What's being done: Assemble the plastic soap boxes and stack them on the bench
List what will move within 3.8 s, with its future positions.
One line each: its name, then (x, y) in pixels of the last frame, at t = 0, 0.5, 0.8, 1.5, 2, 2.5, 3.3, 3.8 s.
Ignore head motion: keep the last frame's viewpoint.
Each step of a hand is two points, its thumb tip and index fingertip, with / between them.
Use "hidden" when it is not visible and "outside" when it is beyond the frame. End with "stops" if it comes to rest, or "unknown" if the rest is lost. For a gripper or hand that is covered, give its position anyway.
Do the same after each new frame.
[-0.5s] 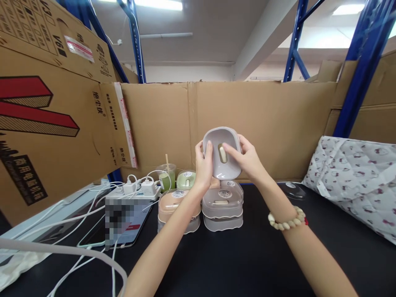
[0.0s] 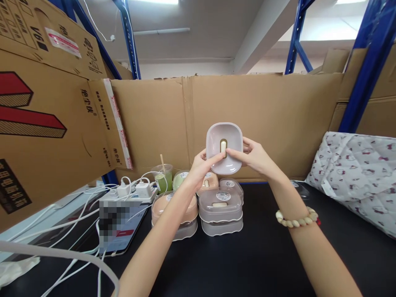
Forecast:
gray slotted soap box body: (224, 148) (224, 153) (223, 163) (228, 170) (224, 164) (226, 162) (222, 158) (214, 163)
cream soap box base tray: (223, 149) (223, 153) (222, 163) (226, 170) (223, 167) (226, 163) hidden hidden
clear plastic lid with round sticker: (299, 189) (299, 189) (299, 189) (290, 185) (244, 141) (239, 147) (224, 166) (212, 167)
left hand: (225, 152)/(222, 151) (224, 156)/(222, 155) (221, 152)/(219, 155) (222, 162)/(222, 161) (214, 149)/(219, 154) (224, 153)/(222, 154) (227, 152)/(217, 150) (208, 143)/(203, 144)
right hand: (225, 149)/(226, 143) (220, 157)/(221, 149) (220, 151)/(222, 161) (273, 189)/(282, 184) (246, 147)/(243, 140) unknown

